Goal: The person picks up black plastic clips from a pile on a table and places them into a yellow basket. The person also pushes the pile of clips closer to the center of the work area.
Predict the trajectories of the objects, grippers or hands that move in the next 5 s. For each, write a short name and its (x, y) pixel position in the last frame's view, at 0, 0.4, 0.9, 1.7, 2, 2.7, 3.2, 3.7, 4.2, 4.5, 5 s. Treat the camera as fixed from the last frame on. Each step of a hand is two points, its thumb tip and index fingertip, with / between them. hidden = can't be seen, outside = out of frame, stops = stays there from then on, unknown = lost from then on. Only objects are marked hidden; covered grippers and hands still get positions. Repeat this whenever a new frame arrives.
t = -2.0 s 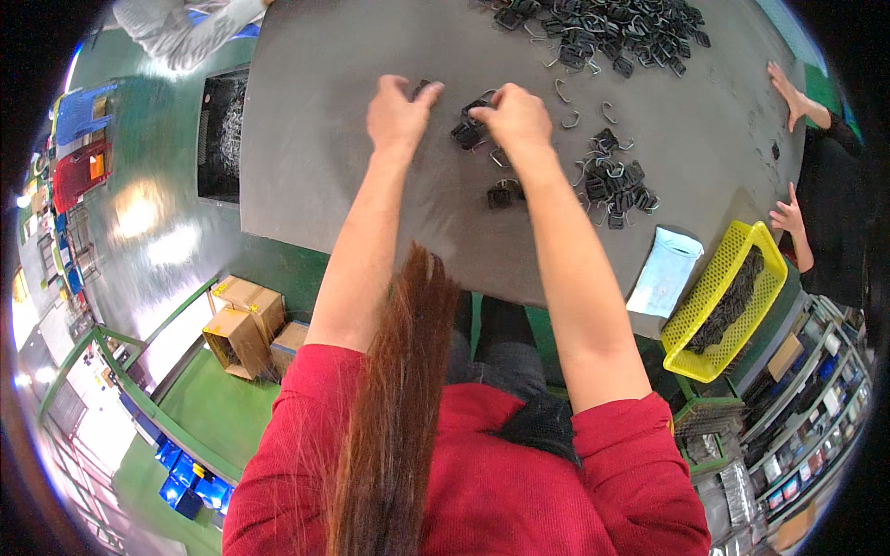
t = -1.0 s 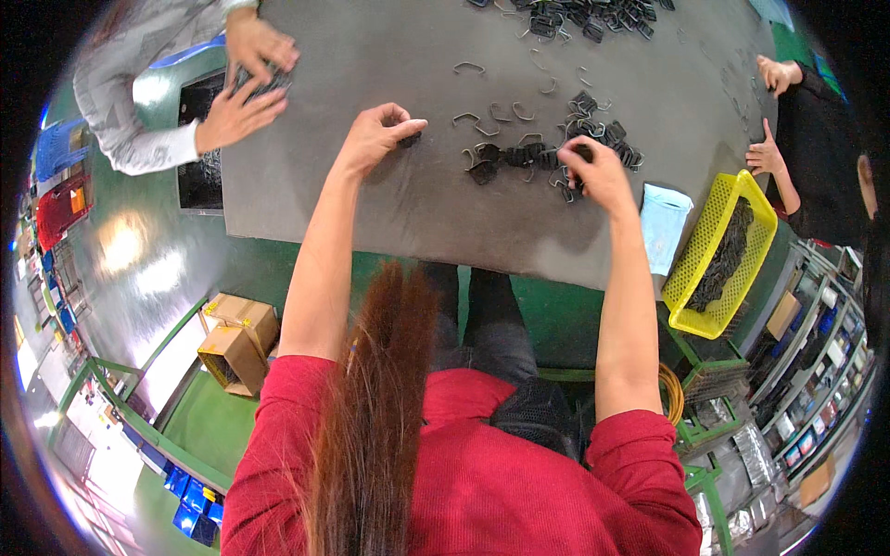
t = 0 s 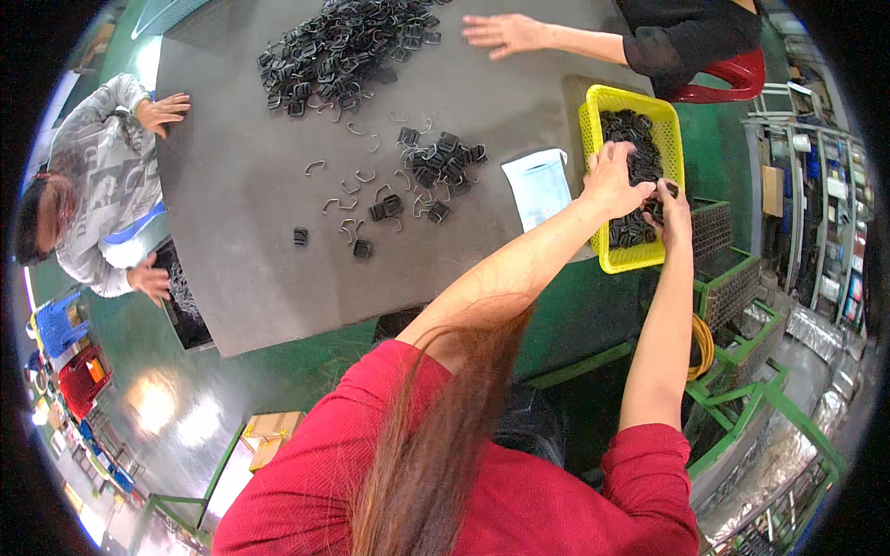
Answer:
black plastic clip: (300, 236) (300, 236) (300, 236) (300, 236) (300, 236) (300, 236) (300, 236) (300, 236) (300, 236) (300, 236) (311, 260)
small pile of black clips: (442, 163) (442, 159) (374, 194) stops
handful of black plastic clips: hidden hidden (455, 157) (468, 153) (501, 170) (506, 220) (481, 177) (452, 152) (427, 144) (362, 164) (396, 162)
handful of black plastic clips: hidden hidden hidden hidden hidden hidden (351, 134) (329, 157) (357, 157) (289, 207) (305, 239)
left hand: (641, 184)/(621, 151) (459, 187)/(456, 153) (363, 153)/(353, 146) (391, 154)/(394, 162) (432, 165)/(419, 154) (491, 213)/(484, 194) (347, 135)/(332, 137) (328, 148)/(323, 149) (363, 156)/(345, 155) (287, 183)/(293, 184) (316, 240)/(289, 235)
right hand: (655, 179)/(657, 182) (490, 166)/(495, 143) (450, 154)/(449, 144) (470, 152)/(476, 150) (502, 164)/(509, 159) (511, 225)/(524, 217) (481, 177)/(488, 181) (431, 137)/(434, 144) (405, 125)/(403, 132) (355, 169)/(365, 154) (370, 173)/(379, 163)

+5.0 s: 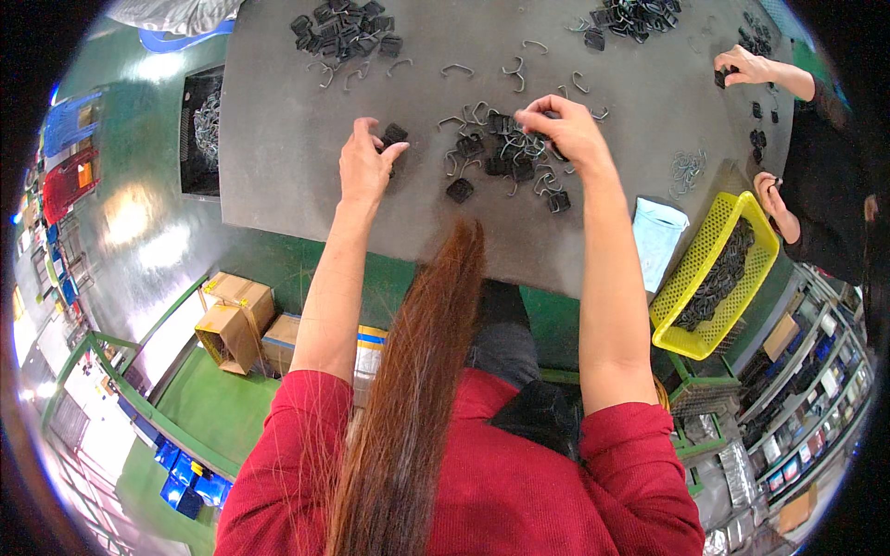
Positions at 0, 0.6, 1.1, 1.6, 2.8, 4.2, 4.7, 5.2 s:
handful of black plastic clips: (551, 125) (692, 242) hidden hidden hidden hidden hidden hidden
handful of black plastic clips: (391, 138) (602, 172) hidden hidden hidden hidden hidden hidden
handful of black plastic clips: hidden hidden hidden (498, 108) (445, 164) hidden hidden hidden
handful of black plastic clips: hidden hidden (573, 207) (583, 170) (569, 182) (743, 308) hidden hidden
small bunch of metal hooks: (688, 171) (688, 171) (688, 171) (688, 171) (688, 171) (688, 171) (703, 152) (522, 108)
left hand: (403, 146)/(373, 124) (611, 187)/(594, 176) (671, 211)/(680, 190) (508, 102)/(507, 93) (455, 153)/(460, 153) (676, 194)/(707, 166) (721, 181)/(738, 171) (559, 104)/(564, 70)
right hand: (519, 118)/(529, 111) (694, 242)/(689, 241) (712, 252)/(719, 249) (577, 167)/(581, 159) (571, 173)/(578, 170) (725, 295)/(746, 295) (733, 297)/(750, 292) (642, 197)/(651, 176)

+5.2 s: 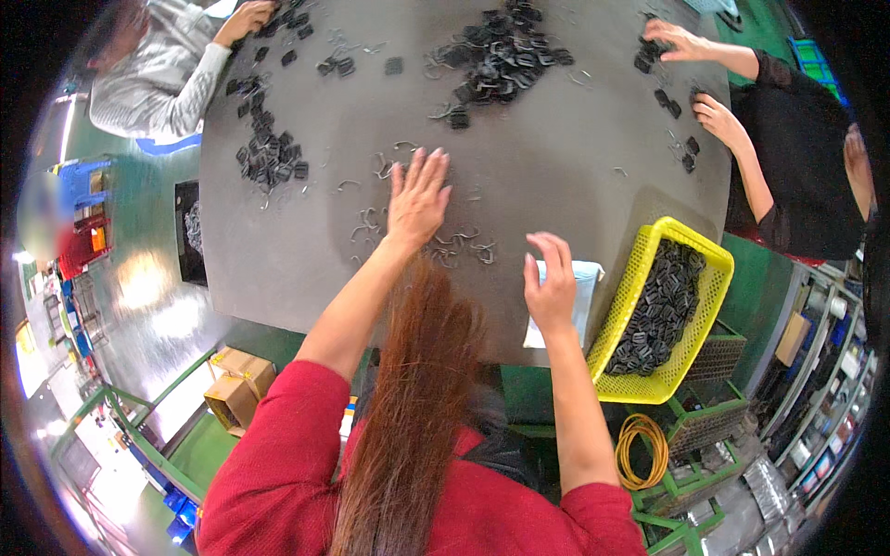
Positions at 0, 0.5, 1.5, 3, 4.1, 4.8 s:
pile of metal hooks: (417, 229) (404, 219) (206, 227) stops
small bunch of metal hooks: (417, 202) (380, 209) (380, 209) hidden hidden hidden
left hand: (448, 190)/(446, 157) (351, 181)/(338, 153) (376, 310)/(384, 289) (336, 297)/(334, 270) (243, 198)/(214, 188) (234, 197)/(213, 181)
right hand: (530, 261)/(534, 239) (513, 212)/(530, 190) (496, 194)/(513, 171) (401, 258)/(410, 234) (391, 261)/(395, 236) (464, 223)/(475, 200)

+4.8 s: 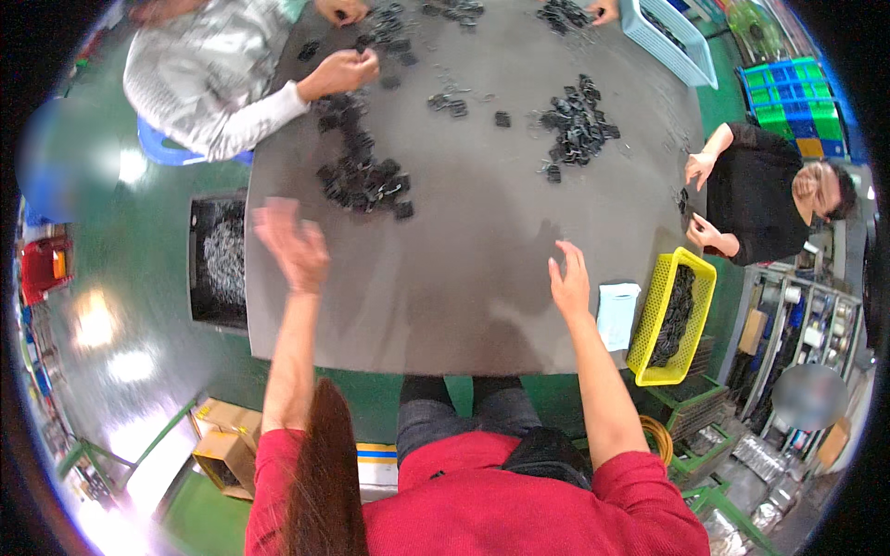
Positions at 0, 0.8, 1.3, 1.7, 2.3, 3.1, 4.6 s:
large pile of black clips: (577, 125) (572, 135) (532, 225) (546, 241) stops
handful of black plastic clips: hidden hidden hidden (515, 205) (487, 212) (460, 171) (433, 236)
handful of black plastic clips: hidden hidden hidden (589, 258) (532, 199) (534, 181) (559, 215)
left hand: (312, 224)/(290, 201) (576, 106)/(576, 94) (485, 220)/(490, 197) (513, 217)/(515, 198) (496, 193)/(494, 194) (478, 150)/(473, 151) (446, 211)/(447, 217)
right hand: (554, 261)/(560, 243) (578, 113)/(575, 102) (555, 233)/(549, 218) (592, 256)/(600, 237) (526, 205)/(533, 189) (530, 183)/(544, 177) (549, 197)/(543, 196)

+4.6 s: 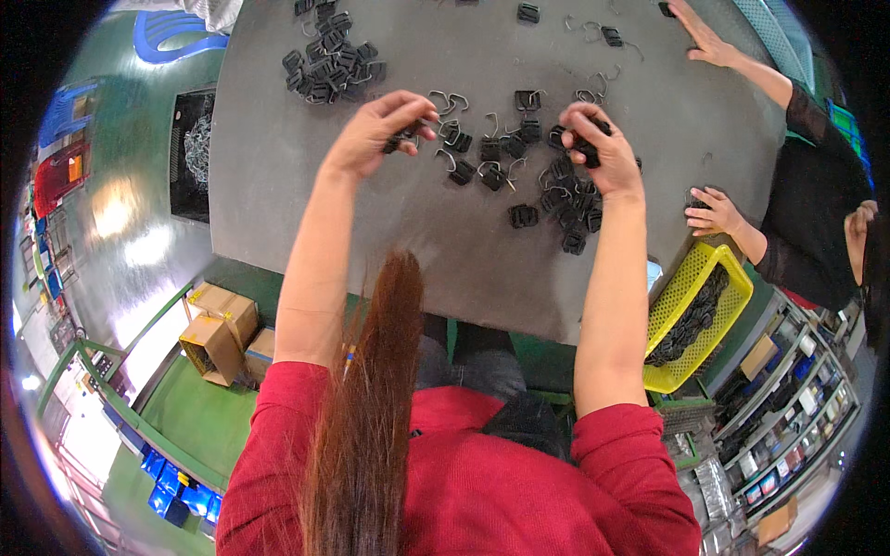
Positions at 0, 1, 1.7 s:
handful of black plastic clips: (403, 133) (409, 123) (387, 158)
handful of black plastic clips: (588, 143) (542, 151) (510, 174)
left hand: (425, 104)/(429, 112) (434, 112)/(428, 111) (403, 118)/(415, 123)
right hand: (579, 115)/(572, 113) (519, 156)/(537, 154) (487, 166)/(490, 162)

